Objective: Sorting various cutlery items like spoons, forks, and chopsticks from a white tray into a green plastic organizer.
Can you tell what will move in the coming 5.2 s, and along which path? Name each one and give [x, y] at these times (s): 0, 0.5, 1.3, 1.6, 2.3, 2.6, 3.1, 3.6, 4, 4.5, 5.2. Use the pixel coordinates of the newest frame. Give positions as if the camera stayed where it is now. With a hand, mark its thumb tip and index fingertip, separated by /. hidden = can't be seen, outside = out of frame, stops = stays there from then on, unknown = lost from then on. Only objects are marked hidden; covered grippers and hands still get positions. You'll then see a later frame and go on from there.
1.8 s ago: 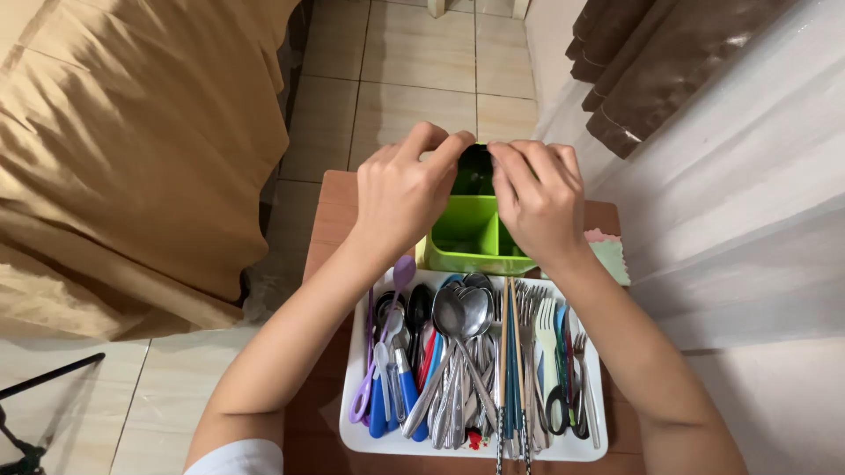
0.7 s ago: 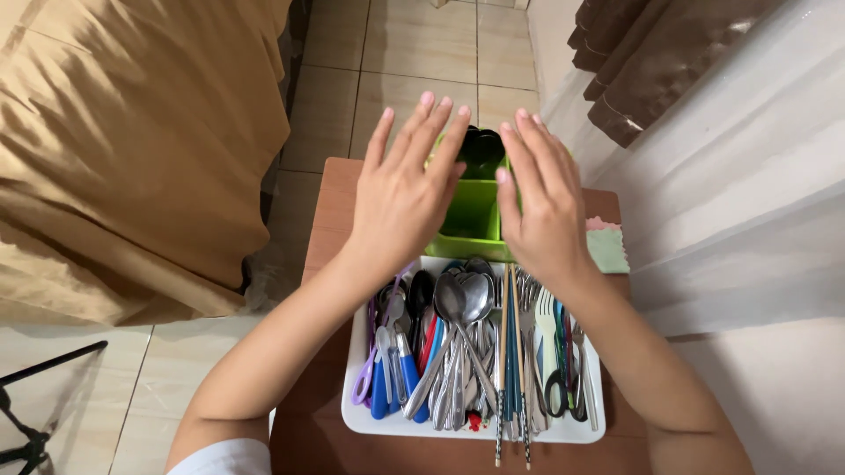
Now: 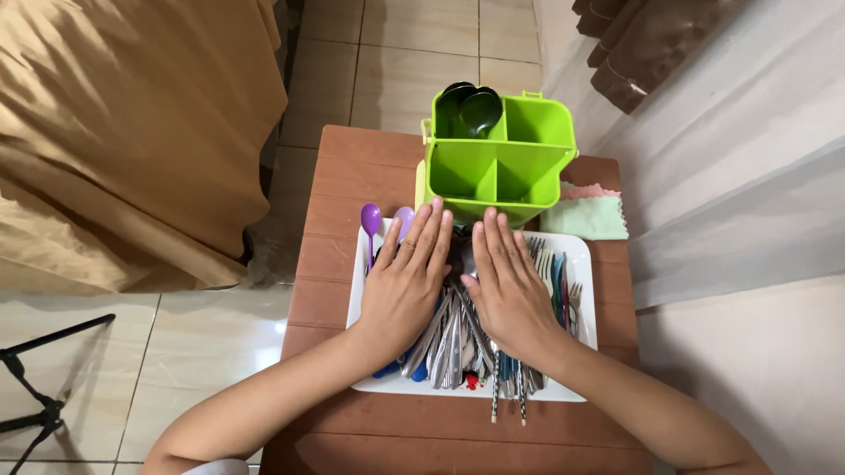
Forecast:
steel soup spoon: [470, 313] [466, 304] [479, 249] [508, 130] [469, 101] [468, 115] [466, 119] [461, 117] [458, 115] [458, 115] hidden
steel soup spoon: [433, 327] [443, 310] [489, 246] [572, 132] [496, 101] [488, 111] [487, 115] [484, 114] [482, 113] [482, 113] hidden
left hand: [447, 264]/[450, 211] [447, 271]/[434, 231] [459, 206]/[472, 180] [466, 86]/[505, 32] [452, 72]/[471, 62] [461, 94]/[471, 84] [456, 117]/[466, 77] [462, 151]/[456, 80] [461, 244]/[461, 184] [452, 276]/[453, 223] [442, 269]/[449, 237]
right hand: [464, 276]/[476, 223] [469, 265]/[478, 232] [543, 196]/[541, 187] [654, 80]/[666, 72] [516, 83]/[515, 79] [495, 101]/[495, 93] [494, 110]/[495, 89] [495, 162]/[508, 109] [472, 246]/[487, 189] [460, 276]/[473, 227] [477, 258]/[480, 241]

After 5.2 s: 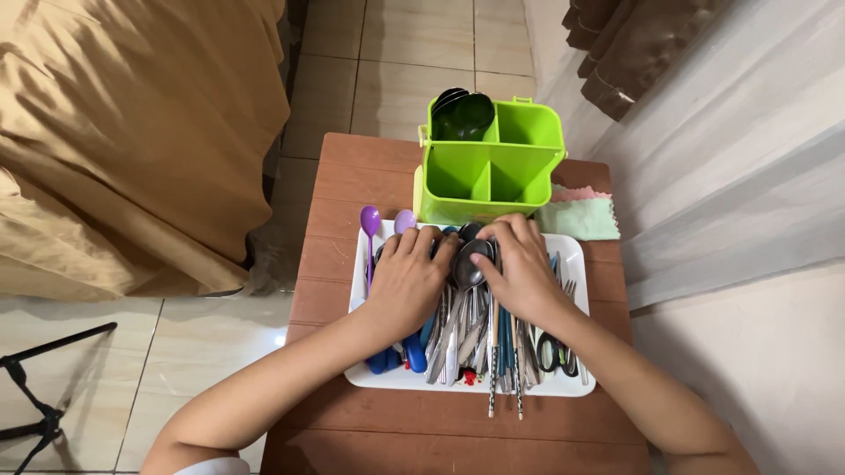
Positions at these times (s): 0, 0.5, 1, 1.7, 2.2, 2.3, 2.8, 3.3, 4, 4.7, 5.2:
steel soup spoon: [449, 284] [453, 289] [464, 269] [482, 87] [472, 116] [471, 119] [468, 124] [464, 123] [460, 121] hidden hidden
steel soup spoon: [458, 301] [471, 288] [506, 252] [553, 84] [492, 115] [491, 116] [487, 123] stops
steel spoon: hidden hidden hidden [455, 301] [455, 301] [455, 301] [455, 301] [455, 301] [455, 301] [451, 288] [453, 264]
steel spoon: hidden hidden hidden [475, 299] [475, 299] [475, 299] [475, 299] [475, 299] [475, 299] [474, 289] [483, 273]
left hand: [444, 265]/[451, 234] [448, 273]/[442, 242] [469, 243]/[470, 216] [485, 47]/[519, 14] [470, 84]/[483, 84] [463, 91]/[479, 91] [457, 103]/[478, 95] [469, 148]/[479, 101] [457, 262]/[461, 213] [449, 263]/[442, 234] [457, 225]/[462, 205]
right hand: [477, 255]/[480, 239] [510, 238]/[508, 229] [559, 192]/[545, 180] [620, 41]/[621, 21] [504, 98]/[503, 91] [499, 101]/[498, 94] [498, 114]/[497, 86] [490, 166]/[505, 113] [474, 269]/[487, 219] [484, 265]/[492, 235] [519, 223]/[518, 213]

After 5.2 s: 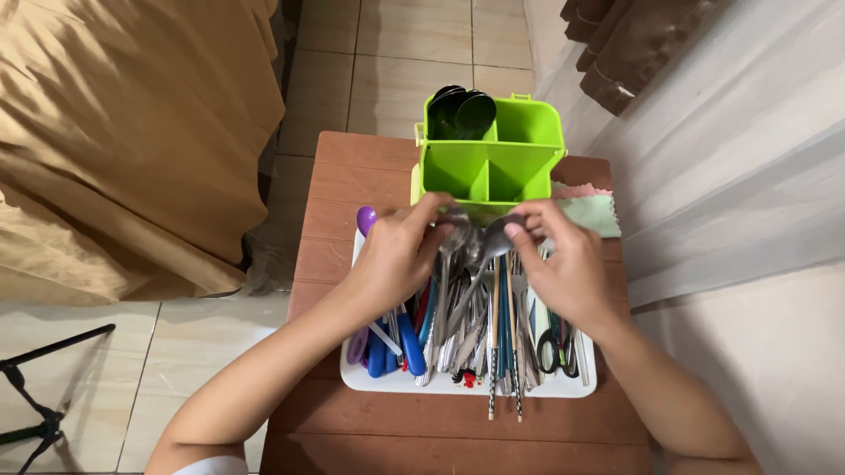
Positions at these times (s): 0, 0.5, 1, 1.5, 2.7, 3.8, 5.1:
steel spoon: [446, 267] [469, 85] [465, 111] [458, 123] [452, 124] hidden hidden
steel spoon: [478, 274] [572, 86] [498, 111] [479, 125] [478, 125] [478, 125] hidden
steel spoon: hidden [445, 299] [445, 299] [445, 299] [445, 299] [445, 289] [465, 148]
steel spoon: hidden [477, 282] [477, 282] [477, 282] [477, 282] [473, 276] [561, 154]
left hand: [450, 226]/[455, 206] [452, 51]/[486, 11] [447, 89]/[478, 81] [448, 112]/[463, 101] [459, 198]/[462, 141] [448, 275]/[439, 223] [455, 102]/[463, 72]
right hand: [514, 223]/[512, 213] [650, 37]/[682, 22] [518, 86]/[515, 78] [489, 115]/[485, 101] [479, 212]/[489, 153] [474, 257]/[484, 231] [615, 107]/[655, 89]

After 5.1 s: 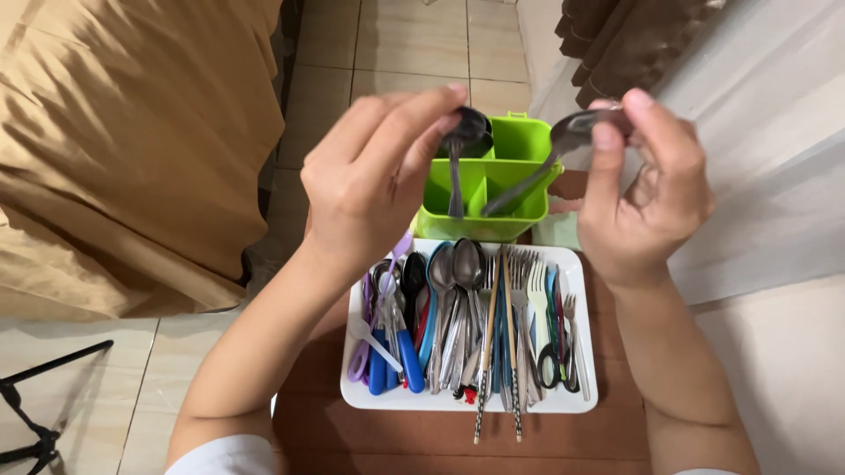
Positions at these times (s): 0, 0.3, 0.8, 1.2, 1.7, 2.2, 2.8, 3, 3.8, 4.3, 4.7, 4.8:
steel spoon: [456, 158] [455, 108] [452, 128] [457, 131] [454, 136] hidden hidden hidden hidden hidden hidden hidden
steel spoon: [549, 162] [529, 109] [481, 132] [479, 132] [476, 138] [473, 142] [473, 142] [473, 142] [473, 142] hidden hidden hidden
steel spoon: [442, 301] [442, 301] [442, 301] [442, 301] [442, 301] hidden hidden hidden [436, 271] [448, 160] [456, 130] [455, 129]
steel spoon: [471, 297] [471, 297] [471, 297] [471, 297] [471, 297] [471, 297] [471, 297] [471, 297] [474, 275] [539, 158] [499, 116] [491, 120]
left hand: [446, 115]/[452, 86] [441, 83]/[457, 68] [442, 112]/[454, 112] [452, 126]/[457, 115] [447, 144]/[455, 88] [455, 228]/[456, 175] [448, 281]/[445, 231] [451, 281]/[442, 227] [439, 241]/[434, 227] [440, 125]/[439, 106] [453, 111]/[467, 104] [454, 114]/[465, 106]
right hand: [601, 117]/[636, 99] [573, 70]/[591, 63] [496, 121]/[487, 107] [485, 132]/[474, 121] [484, 160]/[480, 119] [477, 237]/[489, 186] [460, 283]/[470, 234] [456, 278]/[469, 232] [481, 242]/[485, 232] [597, 123]/[618, 107] [531, 102]/[527, 102] [524, 106]/[513, 102]

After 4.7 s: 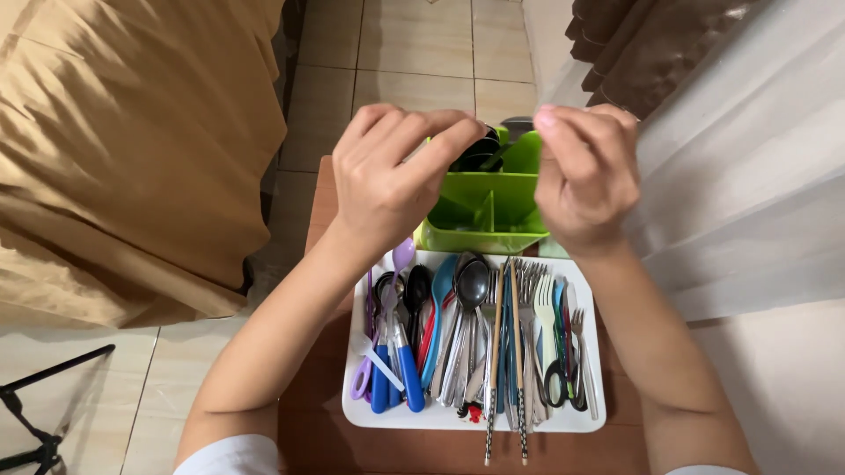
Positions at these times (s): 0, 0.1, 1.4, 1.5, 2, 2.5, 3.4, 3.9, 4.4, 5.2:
steel spoon: [510, 139] [500, 140] [476, 154] [476, 154] [476, 154] [476, 154] hidden hidden hidden hidden
steel spoon: hidden hidden hidden hidden hidden hidden [448, 289] [462, 249] [478, 158] [459, 151]
steel soup spoon: [477, 310] [477, 310] [477, 310] [477, 310] [477, 310] [475, 304] [493, 310] [589, 245] [532, 158] [481, 149]
left hand: [459, 130]/[475, 123] [460, 131]/[472, 124] [446, 213]/[454, 174] [453, 242]/[456, 196] [455, 296]/[455, 248] [450, 266]/[455, 243] [444, 261]/[444, 249] [445, 208]/[460, 190] [459, 145]/[480, 125] [452, 154]/[461, 146]
right hand: [541, 118]/[538, 121] [534, 120]/[522, 119] [477, 250]/[485, 199] [473, 267]/[482, 215] [469, 296]/[482, 248] [469, 278]/[480, 252] [517, 249]/[522, 242] [651, 173]/[674, 160] [559, 109]/[566, 105] [485, 158]/[472, 133]

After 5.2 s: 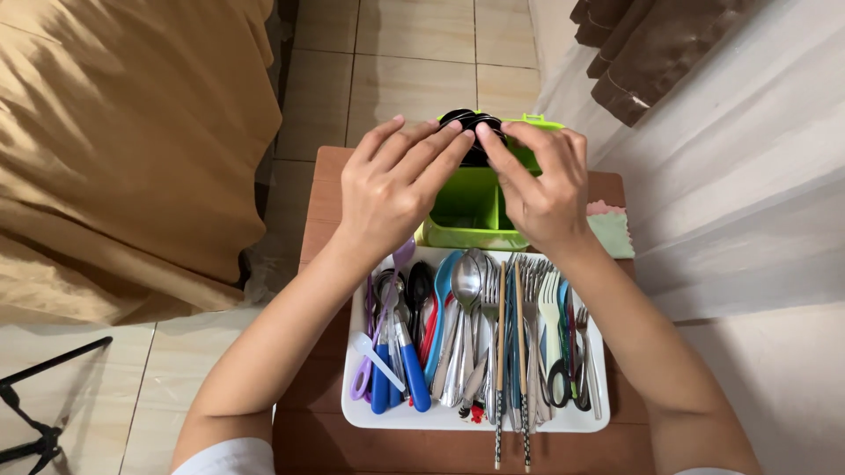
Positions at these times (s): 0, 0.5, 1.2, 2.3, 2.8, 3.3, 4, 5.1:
steel spoon: hidden hidden hidden [452, 302] [448, 303] [452, 293] [455, 184] [457, 150]
steel spoon: [463, 311] [463, 311] hidden [464, 304] [463, 310] [486, 307] [591, 222] [483, 153]
left hand: [454, 146]/[463, 137] [434, 178]/[462, 143] [462, 285]/[468, 245] [445, 284]/[437, 258] [456, 278]/[455, 246] [449, 276]/[453, 250] [437, 144]/[438, 125] [448, 148]/[476, 145]
right hand: [488, 150]/[475, 123] [493, 207]/[508, 147] [479, 288]/[491, 237] [462, 272]/[468, 255] [473, 264]/[471, 256] [510, 245]/[508, 241] [671, 144]/[707, 131] [505, 145]/[488, 132]

